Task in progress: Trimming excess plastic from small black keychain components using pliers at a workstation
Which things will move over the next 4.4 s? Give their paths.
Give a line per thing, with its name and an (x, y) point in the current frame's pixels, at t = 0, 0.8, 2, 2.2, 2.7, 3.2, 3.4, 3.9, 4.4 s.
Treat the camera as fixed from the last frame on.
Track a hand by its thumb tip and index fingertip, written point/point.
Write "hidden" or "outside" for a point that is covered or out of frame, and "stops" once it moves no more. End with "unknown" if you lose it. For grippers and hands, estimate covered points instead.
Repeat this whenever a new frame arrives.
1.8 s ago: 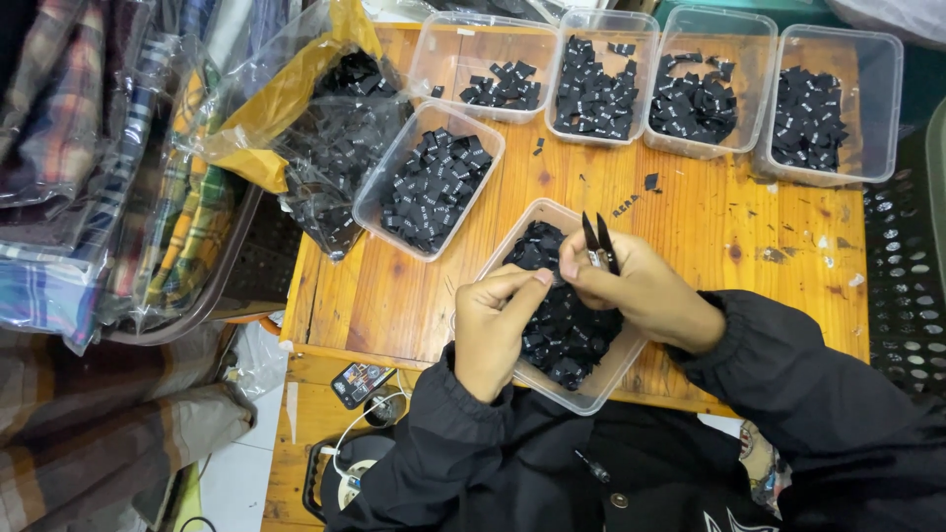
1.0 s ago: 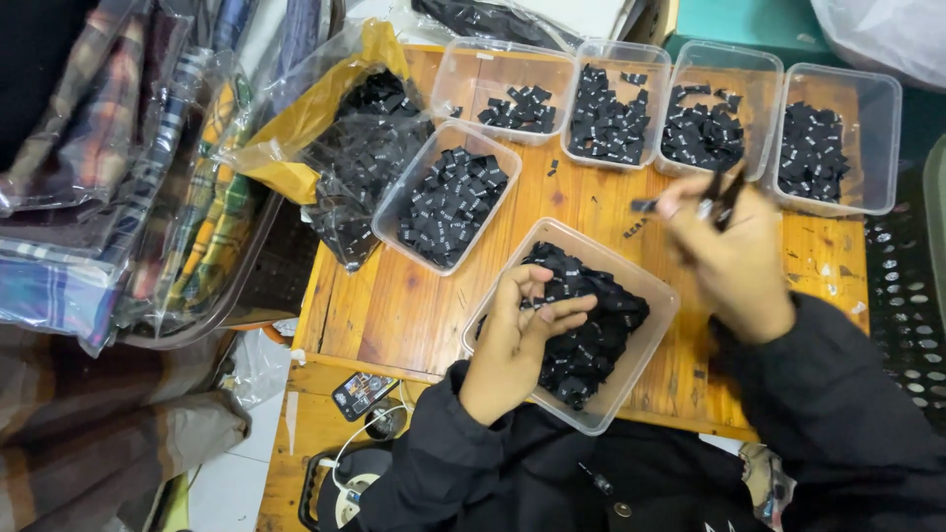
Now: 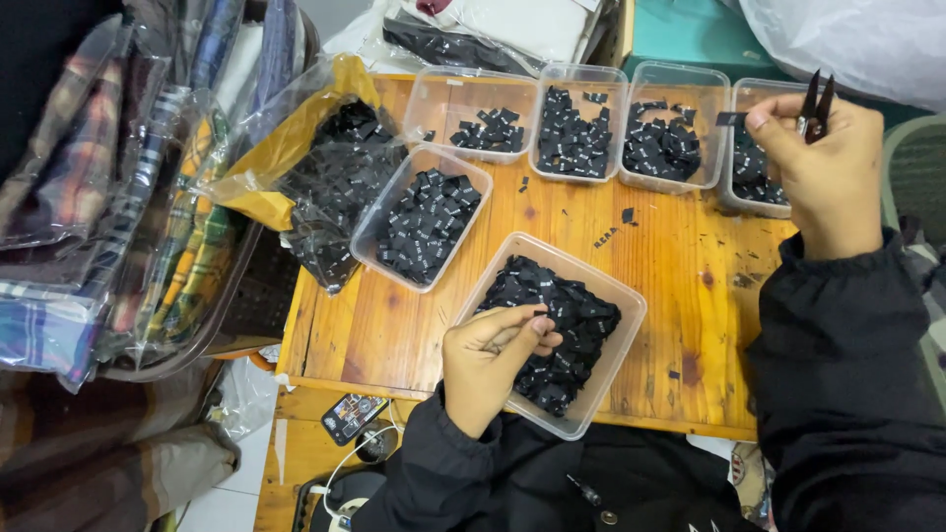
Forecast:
black thread snips: (814, 115) (863, 106) (613, 282) (569, 313) (567, 307) (575, 302) (576, 301) (578, 288) (578, 274)
left hand: (543, 324)/(546, 310) (537, 347)/(535, 338) (524, 328)/(529, 319) (536, 330)/(538, 320) (540, 336)/(541, 322) (525, 330)/(542, 325) (520, 325)/(550, 332) (527, 322)/(534, 326) (511, 322)/(512, 305)
right hand: (750, 106)/(753, 122) (804, 111)/(813, 123) (567, 302)/(544, 345) (542, 331)/(536, 327) (544, 319)/(535, 325) (540, 322)/(534, 317) (534, 321)/(530, 322) (546, 300)/(541, 309) (554, 292)/(537, 270)

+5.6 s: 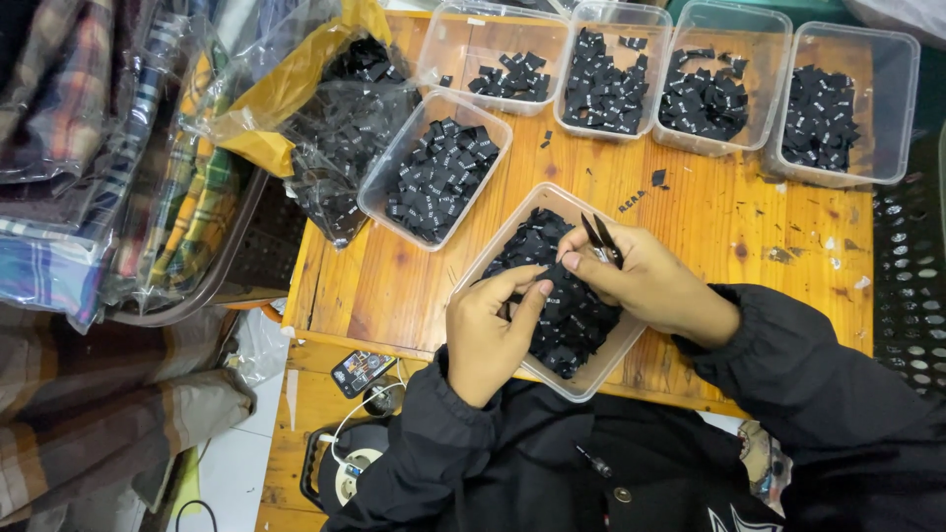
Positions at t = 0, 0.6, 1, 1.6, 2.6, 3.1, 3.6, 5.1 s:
black thread snips: (605, 248) (597, 280) (614, 246) (614, 239) (614, 234) (625, 221) hidden (592, 239)
small black label: hidden hidden hidden hidden (536, 172) (536, 172) (536, 172) (536, 261)
left hand: (547, 284)/(544, 271) (538, 287)/(537, 265) (541, 278)/(550, 249) (546, 277)/(547, 272) (535, 270)/(541, 263) (547, 282)/(540, 286) (523, 277)/(524, 286) (544, 274)/(541, 250)
right hand: (566, 260)/(556, 255) (555, 312)/(548, 288) (569, 262)/(558, 262) (573, 257)/(567, 251) (576, 258)/(571, 246) (597, 239)/(589, 227) (550, 175)/(536, 158) (544, 261)/(539, 256)

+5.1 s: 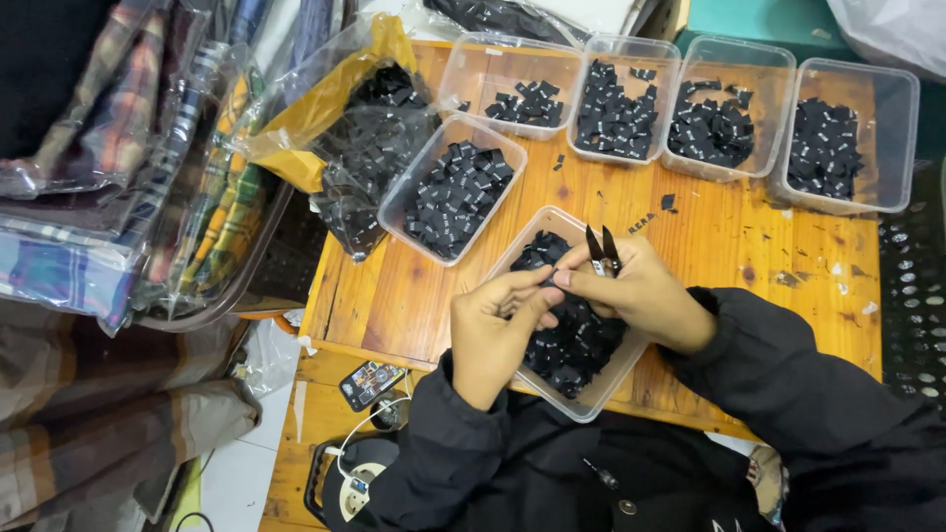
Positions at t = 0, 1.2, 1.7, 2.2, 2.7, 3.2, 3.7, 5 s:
black thread snips: (605, 259) (573, 295) (570, 295) (568, 294) (580, 273) (590, 264) (591, 259) (570, 283)
left hand: (558, 291)/(555, 268) (542, 284)/(541, 277) (543, 286)/(544, 282) (545, 288)/(545, 283) (550, 281)/(548, 268) (547, 278)/(541, 271) (539, 282)/(536, 280) (537, 267)/(539, 260)
right hand: (558, 279)/(553, 274) (555, 266)/(572, 317) (554, 267)/(575, 316) (554, 269)/(579, 316) (547, 307)/(548, 294) (554, 289)/(552, 286) (561, 280)/(557, 278) (569, 265)/(541, 295)

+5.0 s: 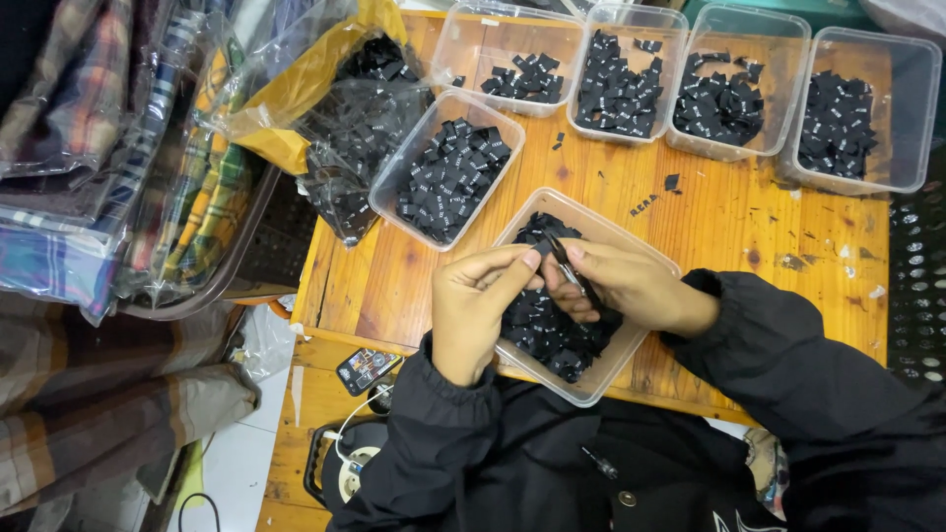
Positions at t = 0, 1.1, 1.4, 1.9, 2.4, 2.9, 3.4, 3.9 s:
right hand: (568, 249)/(539, 280) (559, 248)/(562, 291) (559, 250)/(562, 292) (559, 251)/(559, 292) (559, 251)/(559, 293) (557, 251)/(565, 293) stops

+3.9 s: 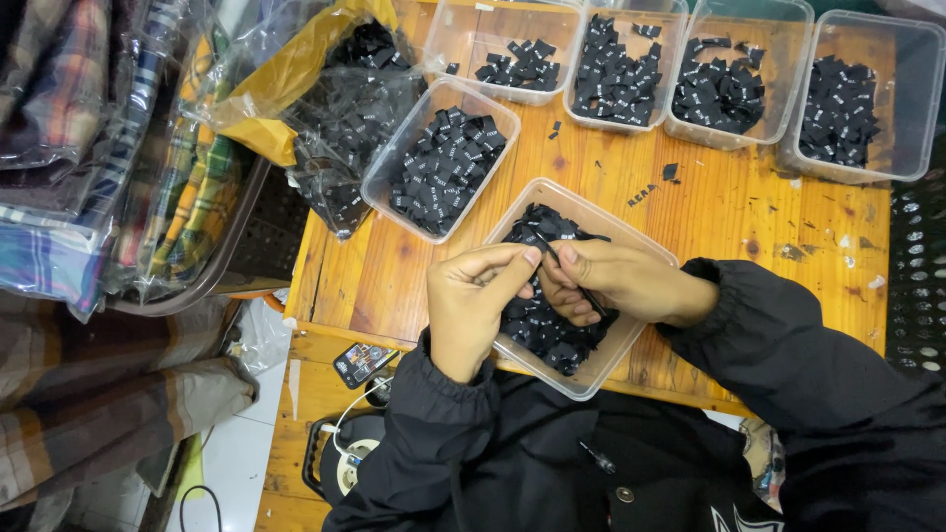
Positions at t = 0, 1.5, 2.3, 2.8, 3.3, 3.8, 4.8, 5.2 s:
black thread snips: (568, 269) (593, 218) (662, 87) (603, 217) (620, 201) (612, 204) (597, 212) (600, 208)
clear plastic tub of black labels: (563, 290) (565, 295) (576, 255) stops
small black label: hidden hidden hidden (552, 248) (563, 230) (557, 228) (548, 243) (558, 238)
left hand: (538, 250)/(534, 243) (558, 299)/(563, 293) (548, 253)/(555, 259) (537, 241)/(545, 232) (532, 246)/(550, 229) (522, 248)/(546, 228) (537, 249)/(534, 208) (547, 248)/(543, 233)
right hand: (552, 244)/(566, 287) (563, 235)/(558, 226) (653, 92)/(654, 93) (568, 243)/(602, 252) (579, 231)/(577, 241) (577, 231)/(586, 247) (561, 238)/(555, 236) (562, 217)/(547, 228)

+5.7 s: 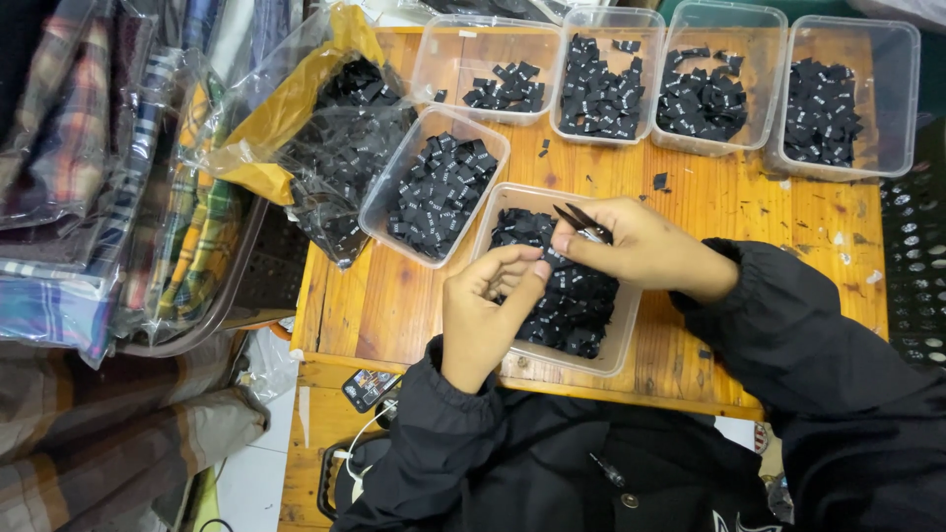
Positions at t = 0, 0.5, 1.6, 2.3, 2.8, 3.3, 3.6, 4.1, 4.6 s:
bunch of black labels: hidden hidden (532, 252) (534, 254) (540, 252) (545, 257) (545, 266) (539, 257) (551, 256)
left hand: (546, 270)/(540, 255) (524, 272)/(521, 233) (541, 260)/(555, 252) (537, 257)/(552, 254) (535, 259)/(548, 247) (557, 278)/(551, 230) (560, 277)/(558, 260) (517, 251)/(535, 234) (538, 237)/(552, 246)
right hand: (557, 240)/(542, 253) (566, 225)/(555, 243) (569, 231)/(560, 243) (566, 251)/(587, 266) (554, 266)/(569, 269) (569, 274)/(602, 278) (564, 278)/(597, 284) (565, 261)/(567, 271) (566, 264)/(562, 273)

